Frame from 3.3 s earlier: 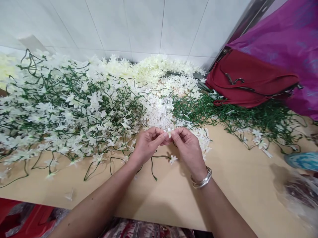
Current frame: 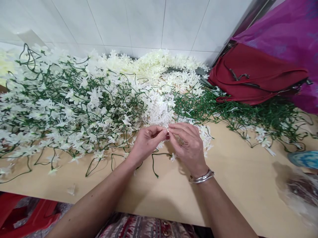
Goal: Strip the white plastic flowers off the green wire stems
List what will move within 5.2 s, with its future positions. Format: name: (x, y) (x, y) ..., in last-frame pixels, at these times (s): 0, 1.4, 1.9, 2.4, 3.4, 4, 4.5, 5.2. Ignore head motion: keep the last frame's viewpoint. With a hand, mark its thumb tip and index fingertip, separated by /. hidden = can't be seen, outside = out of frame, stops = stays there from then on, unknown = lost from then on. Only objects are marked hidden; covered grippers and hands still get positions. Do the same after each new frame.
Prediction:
left hand: (171, 130)/(170, 136) (167, 128)/(165, 122) (169, 132)/(168, 126) (170, 130)/(167, 133) (164, 126)/(158, 125) (164, 125)/(161, 126) (168, 128)/(166, 128) (166, 128)/(162, 127)
right hand: (170, 133)/(167, 132) (169, 135)/(166, 133) (171, 131)/(172, 132) (174, 130)/(174, 131) (170, 133)/(164, 129) (180, 126)/(181, 127) (173, 131)/(176, 125) (174, 129)/(176, 128)

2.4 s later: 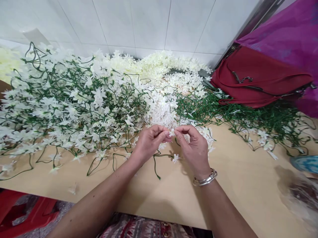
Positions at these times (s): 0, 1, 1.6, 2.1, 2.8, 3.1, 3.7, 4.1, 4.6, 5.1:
green wire stem with a white flower tip: (156, 159) (156, 159) (156, 159) (156, 159) (156, 159) (156, 159) (156, 159) (156, 159) (155, 166) (161, 167)
small white plastic flower: (172, 133) (165, 128) (172, 127) (172, 129) (172, 130) (171, 131) (174, 131) (192, 124) (195, 123) (185, 131)
left hand: (172, 131)/(170, 134) (166, 127)/(160, 126) (166, 126)/(163, 127) (170, 129)/(168, 129) (168, 129)/(165, 127) (171, 130)/(168, 130) (174, 134)/(174, 135) (172, 154)/(177, 158) (160, 169)/(159, 172) (172, 148)/(171, 148)
right hand: (176, 132)/(176, 132) (172, 134)/(166, 130) (182, 128)/(183, 128) (175, 132)/(179, 126) (177, 131)/(178, 129) (174, 131)/(174, 133) (174, 132)/(177, 133) (190, 127)/(201, 130) (194, 125)/(204, 128) (185, 133)/(193, 131)

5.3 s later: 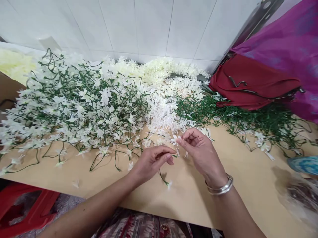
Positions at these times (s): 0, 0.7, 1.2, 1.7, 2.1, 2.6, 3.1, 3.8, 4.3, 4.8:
green wire stem with a white flower tip: (160, 169) (153, 153) (152, 153) (152, 151) (153, 154) (154, 153) (152, 153) (152, 155) (151, 154) (152, 159)
small white plastic flower: (176, 139) (170, 142) (169, 143) (168, 142) (165, 142) (165, 142) (165, 143) (168, 145) (168, 149) (171, 150)
left hand: (171, 153)/(175, 152) (162, 143)/(163, 143) (163, 144)/(162, 146) (163, 143)/(162, 143) (163, 143)/(162, 146) (162, 143)/(161, 145) (162, 143)/(161, 145) (164, 146)/(164, 148) (164, 149)/(164, 152) (165, 150)/(165, 151)
right hand: (176, 139)/(184, 139) (170, 141)/(177, 140) (169, 142)/(175, 141) (168, 141)/(176, 141) (165, 141)/(172, 143) (164, 140)/(169, 140) (165, 143)/(166, 144) (166, 145)/(167, 144) (165, 148)/(168, 149) (177, 128)/(178, 128)

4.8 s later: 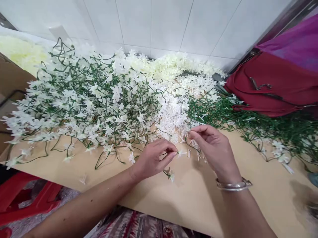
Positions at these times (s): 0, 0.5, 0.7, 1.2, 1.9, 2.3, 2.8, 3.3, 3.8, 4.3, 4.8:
small white plastic flower: (181, 153) (178, 159) stops
small white plastic flower: hidden hidden hidden hidden (201, 132) (195, 138) (194, 132) (187, 132) (186, 133) (186, 133) (199, 131)
left hand: (175, 153)/(176, 155) (176, 155)/(176, 154) (172, 146)/(173, 137) (170, 146)/(173, 146) (170, 143)/(172, 129) (169, 129)/(172, 131) (171, 123)/(171, 125) (185, 130)/(185, 132) (186, 132)/(186, 132) (186, 137)/(190, 132) (186, 139)/(189, 134)
right hand: (190, 131)/(190, 131) (192, 124)/(189, 126) (182, 140)/(181, 138) (196, 132)/(194, 132) (202, 129)/(204, 130) (196, 130)/(197, 131) (194, 131)/(196, 130) (189, 135)/(191, 135) (186, 136)/(186, 137) (187, 135)/(187, 136) (196, 132)/(205, 136)

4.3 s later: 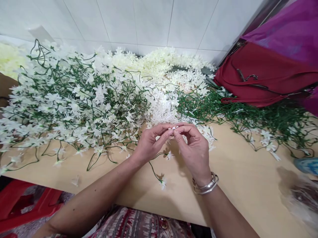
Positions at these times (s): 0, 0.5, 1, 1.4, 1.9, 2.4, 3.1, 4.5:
green wire stem with a white flower tip: (151, 161) (151, 161) (151, 168) (130, 145) hidden hidden hidden hidden
small white plastic flower: (169, 155) (169, 155) (167, 161) (146, 148) hidden hidden hidden hidden
small white plastic flower: (174, 129) (186, 127) (194, 124) (195, 123) (193, 122) (191, 124) (185, 127) (173, 129)
bent green wire stem: hidden hidden hidden hidden hidden (173, 106) (177, 135) (171, 157)
left hand: (173, 134)/(178, 128) (172, 135)/(175, 131) (162, 156)/(161, 158) (128, 115)/(138, 104) (173, 107)/(175, 108) (168, 104)/(169, 105) (166, 120)/(166, 122) (172, 126)/(169, 126)
right hand: (174, 131)/(175, 132) (183, 128)/(191, 131) (193, 125)/(205, 130) (194, 124)/(205, 129) (193, 123)/(201, 128) (190, 124)/(199, 129) (185, 126)/(191, 131) (174, 133)/(185, 136)

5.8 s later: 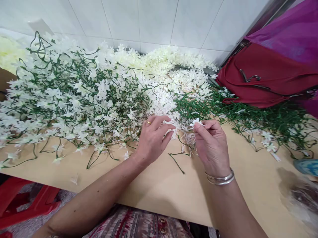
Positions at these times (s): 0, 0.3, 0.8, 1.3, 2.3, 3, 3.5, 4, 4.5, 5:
small white plastic flower: (196, 123) (206, 120) (194, 125) (185, 130) (182, 131) (175, 132) (175, 132) (176, 132) (175, 133) (183, 130)
bent green wire stem: (172, 157) (177, 160) (171, 134) (171, 140) (172, 141) (170, 142) (171, 142) (172, 141) (171, 141) (187, 142)
left hand: (171, 130)/(175, 129) (185, 155)/(179, 149) (172, 128)/(176, 123) (176, 131)/(178, 132) (176, 131)/(176, 135) (173, 129)/(171, 135) (174, 131)/(172, 136) (174, 129)/(173, 134) (174, 131)/(172, 137) (177, 132)/(177, 136)
right hand: (196, 124)/(206, 129) (204, 122)/(215, 127) (193, 127)/(203, 130) (186, 130)/(195, 133) (184, 130)/(193, 135) (176, 130)/(183, 135) (176, 130)/(183, 134) (178, 130)/(181, 128) (175, 132)/(176, 134) (198, 123)/(198, 122)

